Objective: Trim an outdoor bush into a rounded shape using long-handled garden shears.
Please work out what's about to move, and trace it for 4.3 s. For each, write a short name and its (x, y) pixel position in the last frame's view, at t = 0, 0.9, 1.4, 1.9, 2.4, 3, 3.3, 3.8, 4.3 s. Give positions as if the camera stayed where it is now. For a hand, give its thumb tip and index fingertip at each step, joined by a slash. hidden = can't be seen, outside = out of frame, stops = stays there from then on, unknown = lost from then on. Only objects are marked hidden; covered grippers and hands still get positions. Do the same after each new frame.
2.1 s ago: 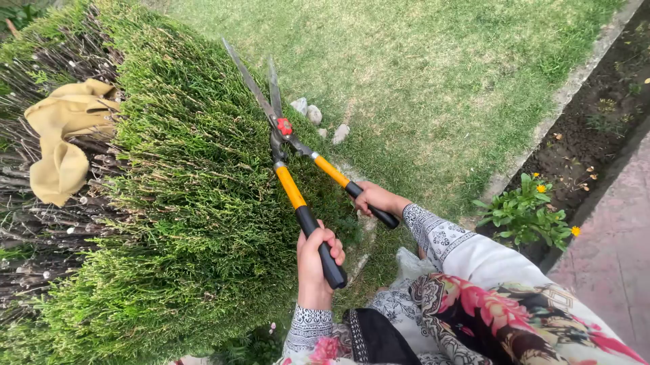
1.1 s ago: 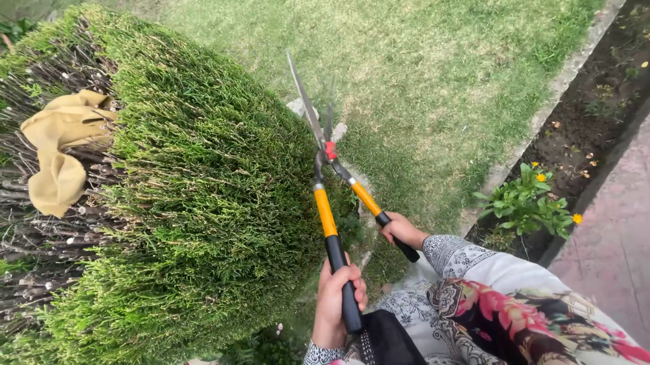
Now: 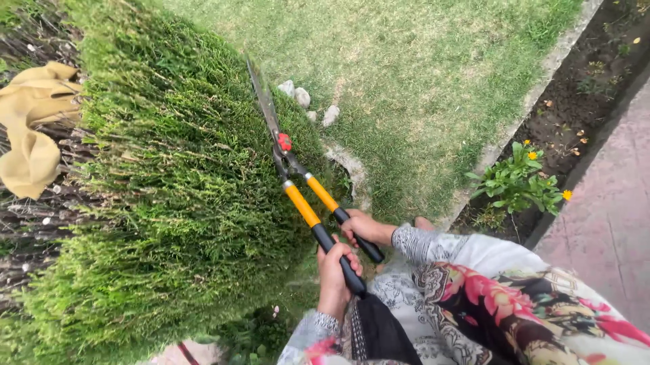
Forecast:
hedge shears with orange and black handles: (286, 158) (283, 136) (279, 132) (282, 127) (282, 129) (282, 135) (306, 148) (310, 154) (296, 164)
left hand: (345, 244)/(339, 241) (317, 223)/(312, 218) (333, 217)/(329, 214) (298, 211)/(298, 207) (333, 211)/(326, 206) (330, 216)/(328, 218) (328, 249)/(323, 244) (326, 243)/(321, 240) (335, 256)/(327, 253)
right hand: (344, 232)/(342, 227) (348, 208)/(346, 200) (354, 194)/(349, 186) (368, 180)/(360, 172) (349, 198)/(342, 189) (343, 207)/(344, 206) (381, 214)/(369, 200) (372, 225)/(367, 218) (335, 249)/(335, 240)

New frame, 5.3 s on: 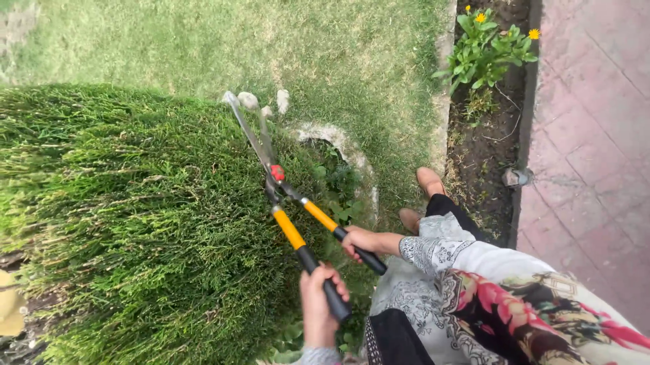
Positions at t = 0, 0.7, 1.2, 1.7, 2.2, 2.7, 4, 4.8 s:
hedge shears with orange and black handles: (278, 187) (281, 190) (275, 181) (276, 185) (283, 157) (280, 64) (227, 109) (224, 107)
left hand: (329, 268)/(325, 267) (308, 306)/(305, 291) (337, 266)/(333, 260) (333, 277)/(327, 267) (327, 286)/(322, 269) (308, 181)/(306, 167) (337, 126)/(323, 131) (327, 117)/(322, 127)
right hand: (348, 251)/(347, 246) (367, 248)/(362, 240) (336, 252)/(336, 249) (348, 250)/(344, 240) (372, 218)/(365, 207) (375, 110)/(386, 107) (316, 76)/(310, 74) (329, 116)/(318, 115)

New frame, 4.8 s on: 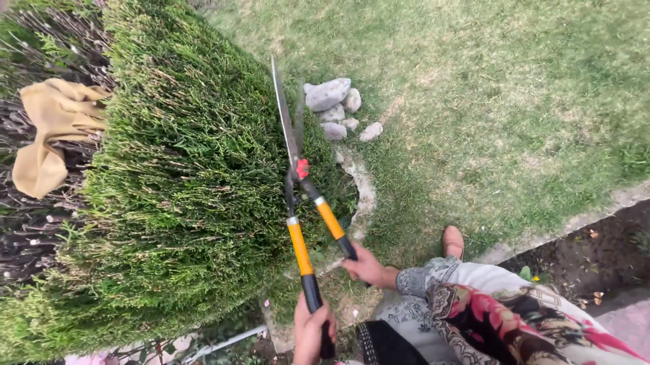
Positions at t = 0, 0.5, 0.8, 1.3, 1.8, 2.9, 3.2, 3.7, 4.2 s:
hedge shears with orange and black handles: (300, 182) (280, 190) (270, 182) (264, 182) (262, 187) (257, 182) (269, 177) (288, 163) (282, 168)
left hand: (328, 305)/(321, 298) (310, 337)/(295, 319) (303, 324)/(289, 319) (325, 301)/(316, 298) (339, 282)/(332, 279) (346, 272)/(340, 271) (343, 292)/(334, 291) (335, 272)/(327, 269) (350, 267)/(342, 267)
right hand: (345, 264)/(343, 249) (346, 249)/(344, 237) (340, 244)/(337, 234) (338, 251)/(336, 243) (339, 257)/(334, 246) (339, 254)/(337, 245) (353, 239)/(346, 226) (352, 236)/(352, 229) (349, 246)/(347, 240)

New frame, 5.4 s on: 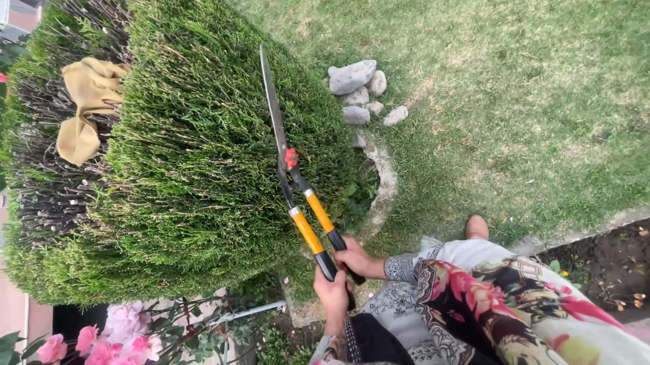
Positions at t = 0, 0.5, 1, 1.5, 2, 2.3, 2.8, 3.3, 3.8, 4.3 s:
hedge shears with orange and black handles: (288, 170) (291, 176) (279, 204) (277, 190) (279, 182) (279, 209) (259, 199) (270, 191) (304, 187) (322, 195)
left hand: (342, 272)/(336, 268) (341, 298)/(333, 294) (327, 332)/(320, 326) (325, 299)/(320, 298) (343, 282)/(335, 280) (331, 324)/(325, 319) (324, 300)/(317, 294) (328, 296)/(322, 290) (319, 313)/(316, 307) (308, 316)/(304, 307)
right hand: (337, 254)/(337, 249) (349, 243)/(349, 235) (358, 243)/(352, 230) (344, 251)/(347, 241) (343, 252)/(341, 246) (353, 240)/(351, 232) (336, 253)/(335, 243) (343, 244)/(344, 237) (362, 248)/(361, 237) (373, 266)/(370, 256)

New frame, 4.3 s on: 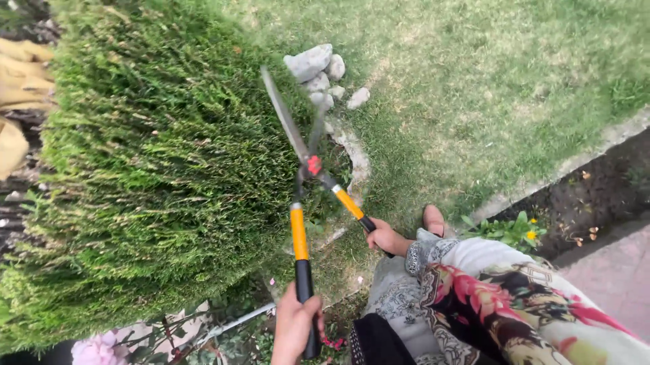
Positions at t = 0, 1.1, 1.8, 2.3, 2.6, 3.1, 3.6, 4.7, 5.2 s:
hedge shears with orange and black handles: (310, 174) (319, 172) (274, 162) (308, 177) (299, 199) (327, 204) (271, 231) (246, 225) (245, 225)
left hand: (320, 298)/(312, 289) (341, 295)/(333, 288) (295, 275)/(289, 268) (288, 294)/(285, 281) (271, 320)/(269, 305) (267, 349)/(273, 316) (187, 360)/(197, 322) (207, 343)/(204, 333) (226, 337)/(224, 330)
right hand: (369, 242)/(364, 232) (371, 252)/(369, 244) (307, 252)/(307, 246) (317, 270)/(319, 261) (322, 286)/(321, 274) (325, 283)/(325, 274) (283, 295)/(284, 289) (256, 305)/(258, 297) (243, 312)/(245, 310)

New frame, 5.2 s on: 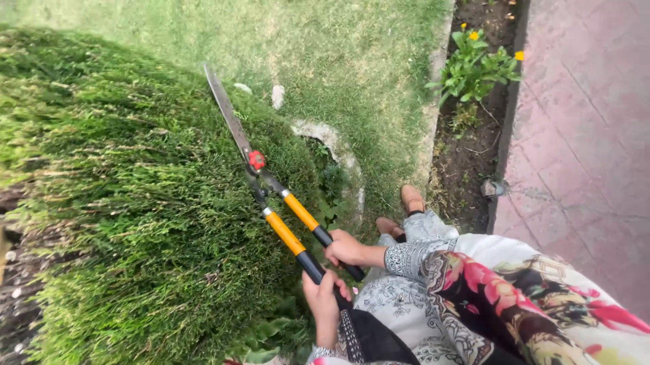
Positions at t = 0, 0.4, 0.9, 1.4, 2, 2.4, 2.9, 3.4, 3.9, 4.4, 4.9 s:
hedge shears with orange and black handles: (257, 173) (304, 174) (308, 199) (310, 194) (274, 181) (251, 193) (251, 186) (308, 174) (404, 156) (352, 242) (283, 262)
left hand: (331, 273)/(324, 272) (334, 291)/(327, 276) (333, 281)/(330, 284) (344, 278)/(338, 276) (304, 344)/(288, 310) (299, 350)/(286, 333) (325, 314)/(316, 311) (332, 328)/(321, 319) (428, 313)/(415, 296) outside outside
right hand: (330, 257)/(331, 255) (352, 266)/(348, 254) (359, 281)/(355, 272) (348, 282)/(346, 280) (344, 264)/(340, 253) (339, 258)/(334, 250) (338, 268)/(332, 256) (381, 244)/(377, 234) (473, 240)/(469, 230) (459, 272)/(444, 258) (368, 293)/(360, 279)

